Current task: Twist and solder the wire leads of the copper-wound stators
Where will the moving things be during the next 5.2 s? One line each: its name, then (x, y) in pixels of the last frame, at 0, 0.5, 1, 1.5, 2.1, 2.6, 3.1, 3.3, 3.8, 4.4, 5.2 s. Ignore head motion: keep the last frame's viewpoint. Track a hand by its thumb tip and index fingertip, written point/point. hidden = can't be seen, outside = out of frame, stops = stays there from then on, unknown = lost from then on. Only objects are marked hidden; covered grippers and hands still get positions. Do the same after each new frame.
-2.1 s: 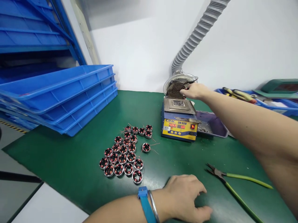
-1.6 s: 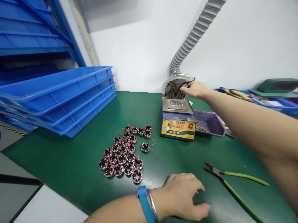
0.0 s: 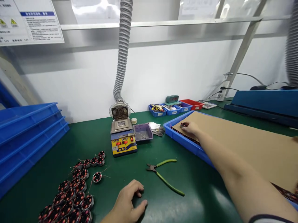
copper-wound stator: (97, 177) (108, 183) (121, 189) (135, 195) (133, 204) (134, 213) (133, 212) (133, 212) (133, 217) (135, 221) (135, 219)
left hand: (142, 201)/(143, 193) (113, 175)/(108, 164) (117, 214)/(120, 181) (127, 206)/(129, 193) (137, 212)/(132, 201) (137, 203)/(132, 196) (133, 192)/(130, 194) (134, 193)/(130, 193) (136, 198)/(132, 195) (137, 197)/(133, 191) (137, 195)/(134, 198)
right hand: (180, 123)/(181, 123) (168, 141)/(167, 136) (134, 209)/(127, 200) (136, 208)/(131, 190) (138, 204)/(135, 201) (133, 199)/(134, 190) (134, 195)/(129, 185) (132, 195)/(130, 186) (133, 197)/(132, 197) (137, 187)/(135, 187) (135, 197)/(138, 203)

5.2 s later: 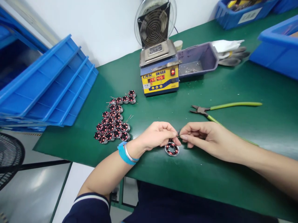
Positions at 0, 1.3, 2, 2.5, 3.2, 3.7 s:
left hand: (179, 134)/(175, 135) (185, 129)/(176, 133) (188, 139)/(178, 138) (188, 139)/(178, 138) (188, 139)/(177, 139) (179, 124)/(172, 129)
right hand: (179, 136)/(180, 141) (184, 132)/(177, 134) (179, 135)/(184, 143) (179, 134)/(183, 144) (189, 139)/(181, 142) (175, 148)/(174, 138)

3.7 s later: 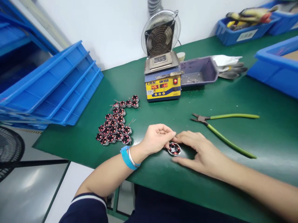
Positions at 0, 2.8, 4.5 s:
copper-wound stator: (127, 130) hidden (163, 137)
left hand: (180, 131)/(173, 135) (150, 133)/(142, 114) (164, 139)/(168, 122)

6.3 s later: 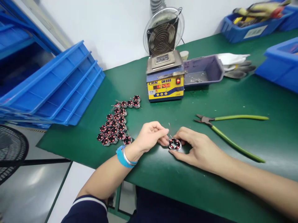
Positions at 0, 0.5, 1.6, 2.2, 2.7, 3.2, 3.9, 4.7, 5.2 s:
copper-wound stator: (175, 145) (174, 148) (172, 150) stops
left hand: (174, 127)/(164, 131) (177, 138)/(169, 140) (179, 140)/(176, 140) unknown
right hand: (172, 147)/(175, 145) (174, 137)/(173, 132) (175, 142)/(171, 134) unknown

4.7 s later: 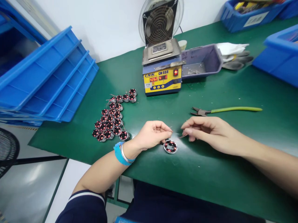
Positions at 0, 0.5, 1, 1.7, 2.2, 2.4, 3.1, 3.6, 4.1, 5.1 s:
copper-wound stator: (170, 146) (169, 146) (169, 145) (169, 145) (168, 145) (169, 144) (169, 144) (168, 145) (168, 149) (172, 153)
left hand: (176, 134)/(171, 132) (174, 130)/(172, 132) (175, 129)/(172, 131) (176, 128)/(171, 130) (177, 131)/(171, 133) (178, 132)/(171, 134) (178, 129)/(170, 132) (179, 132)/(171, 134) (181, 140)/(173, 138) (186, 141)/(174, 142)
right hand: (182, 129)/(182, 132) (174, 130)/(177, 134) (176, 128)/(171, 127) (176, 128)/(169, 129) (177, 131)/(175, 134) (177, 130)/(175, 133) (179, 132)/(173, 131) (180, 132)/(174, 132) (174, 135)/(181, 145) (185, 142)/(181, 142)

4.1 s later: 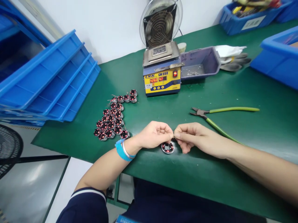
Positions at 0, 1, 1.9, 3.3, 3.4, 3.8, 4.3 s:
copper-wound stator: (168, 147) (171, 150) (167, 150) (171, 140) stops
left hand: (180, 138)/(172, 137) (185, 139)/(173, 141) (176, 140)/(173, 140) (167, 121)/(159, 119) (177, 135)/(167, 131) (163, 114)/(157, 118) (172, 126)/(163, 125)
right hand: (173, 133)/(179, 143) (184, 140)/(180, 140) (183, 127)/(185, 132) (168, 144)/(169, 137) stops

